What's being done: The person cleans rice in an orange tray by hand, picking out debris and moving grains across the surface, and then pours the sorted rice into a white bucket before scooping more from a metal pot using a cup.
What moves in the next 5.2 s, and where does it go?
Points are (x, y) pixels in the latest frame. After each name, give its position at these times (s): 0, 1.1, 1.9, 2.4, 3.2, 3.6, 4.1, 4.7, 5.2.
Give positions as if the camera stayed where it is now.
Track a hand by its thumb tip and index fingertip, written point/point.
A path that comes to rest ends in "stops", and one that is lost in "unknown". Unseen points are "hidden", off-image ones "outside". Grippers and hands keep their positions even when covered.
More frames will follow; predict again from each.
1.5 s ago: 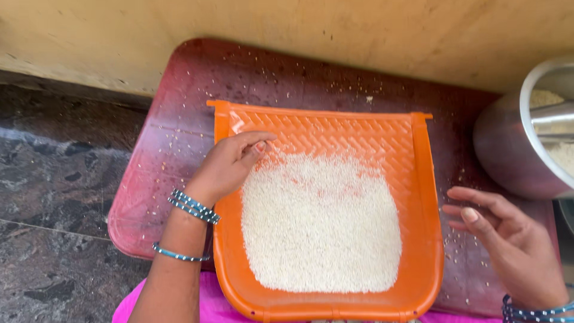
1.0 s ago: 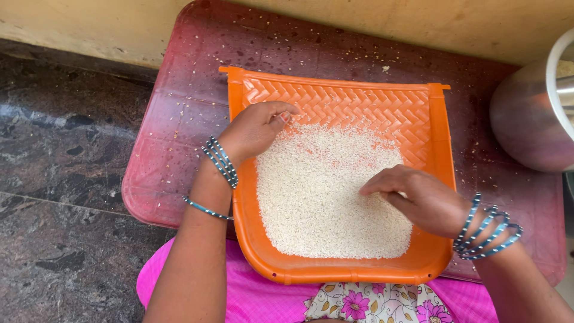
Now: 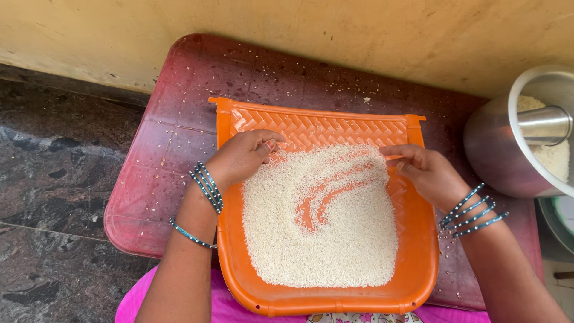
white rice grains: (321, 218) (326, 217) (327, 206) (323, 209) (323, 219) (315, 218) (317, 214) (323, 215) (325, 208)
left hand: (273, 147)/(282, 143) (267, 169)/(277, 144) (255, 164)/(267, 164) (259, 161)/(265, 163) (259, 160)/(273, 160) (257, 160)/(275, 156) (265, 164)/(279, 162) (257, 154)/(276, 146) (252, 149)/(271, 142)
right hand: (399, 167)/(385, 155) (393, 167)/(380, 152) (277, 268)/(257, 237) (382, 229)/(370, 213) (381, 136)/(370, 130) (338, 196)/(319, 189) (327, 178)/(317, 162) (347, 194)/(337, 184) (266, 251)/(249, 218)

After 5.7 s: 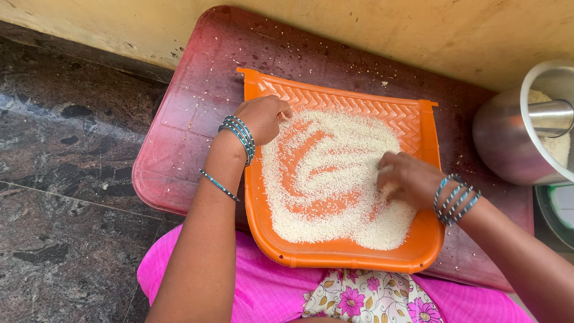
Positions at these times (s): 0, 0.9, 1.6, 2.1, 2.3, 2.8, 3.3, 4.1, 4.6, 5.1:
left hand: (270, 120)/(285, 117) (273, 122)/(285, 117) (279, 144)/(287, 133) (278, 127)/(288, 128) (280, 125)/(290, 127) (275, 128)/(291, 126) (276, 131)/(291, 128) (281, 132)/(292, 129) (277, 128)/(287, 128) (277, 129)/(288, 128)
right hand: (390, 206)/(377, 195) (412, 107)/(399, 97) (384, 252)/(367, 188) (316, 170)/(306, 166) (345, 130)/(333, 128) (389, 162)/(371, 146) (322, 253)/(309, 252) (413, 184)/(394, 168) (375, 220)/(363, 230) (396, 128)/(382, 115)

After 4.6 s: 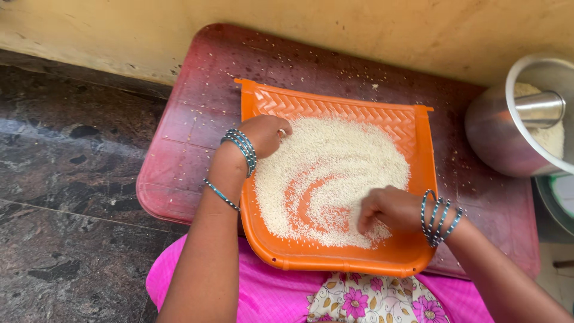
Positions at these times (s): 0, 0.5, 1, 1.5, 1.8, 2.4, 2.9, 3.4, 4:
right hand: (375, 218)/(364, 229) (390, 129)/(377, 116) (389, 170)/(385, 160) (382, 207)/(379, 202) (404, 178)/(397, 177) (339, 203)/(323, 199) (382, 235)/(376, 241) (399, 215)/(376, 221) (376, 228)/(359, 228)

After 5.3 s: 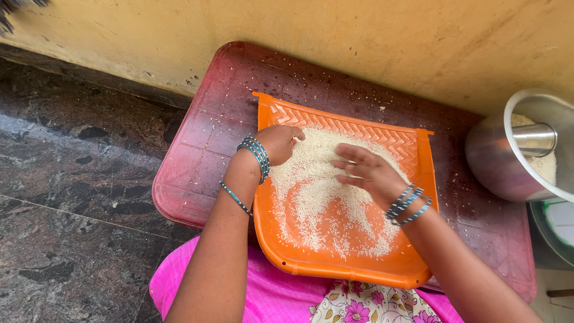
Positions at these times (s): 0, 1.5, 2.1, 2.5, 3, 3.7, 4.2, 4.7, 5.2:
left hand: (288, 145)/(301, 138) (278, 138)/(295, 131) (291, 136)/(298, 129) (300, 150)/(304, 145) (301, 167)/(306, 154) (306, 177)/(313, 161) (355, 262)/(360, 256) (318, 159)/(315, 126) (338, 218)/(363, 215)
right hand: (347, 168)/(338, 147) (391, 202)/(385, 192) (434, 168)/(428, 160) (421, 185)/(418, 173) (370, 242)/(363, 225) (426, 178)/(416, 171) (436, 174)/(437, 161) (431, 175)/(431, 160) (422, 180)/(419, 166)

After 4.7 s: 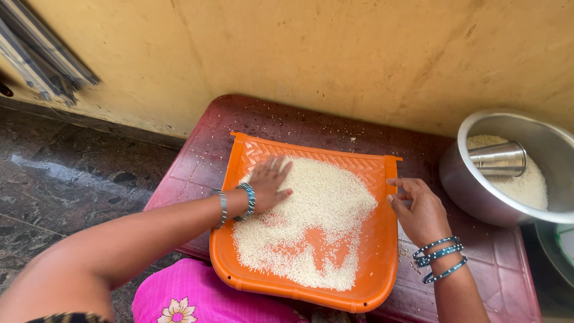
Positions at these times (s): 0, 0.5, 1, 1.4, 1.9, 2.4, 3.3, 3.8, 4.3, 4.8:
left hand: (292, 190)/(290, 161) (310, 245)/(336, 242) (284, 175)/(299, 180) (289, 191)/(303, 183) (262, 222)/(265, 219) (297, 209)/(311, 193) (266, 190)/(278, 195) (293, 190)/(299, 182) (252, 164)/(257, 152) (248, 175)/(257, 148)
right hand: (390, 198)/(390, 183) (379, 203)/(377, 190) (371, 207)/(369, 195) (368, 211)/(365, 197) (330, 242)/(322, 242) (375, 197)/(368, 186) (337, 210)/(334, 211) (368, 184)/(361, 180) (319, 233)/(310, 211) (244, 235)/(244, 208)

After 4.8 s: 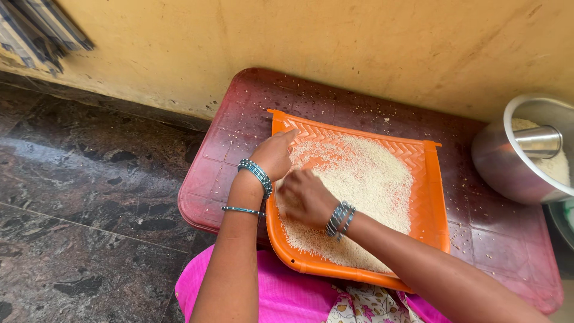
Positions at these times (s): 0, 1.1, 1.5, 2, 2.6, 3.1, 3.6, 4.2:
left hand: (286, 155)/(295, 126) (296, 166)/(308, 157) (295, 162)/(308, 154) (288, 157)/(308, 136) (286, 163)/(301, 152) unknown
right hand: (284, 216)/(282, 188) (418, 117)/(409, 114) (400, 173)/(398, 155) (306, 195)/(296, 177) (397, 196)/(388, 193) (403, 114)/(390, 112) (397, 147)/(390, 138) (334, 202)/(312, 188)

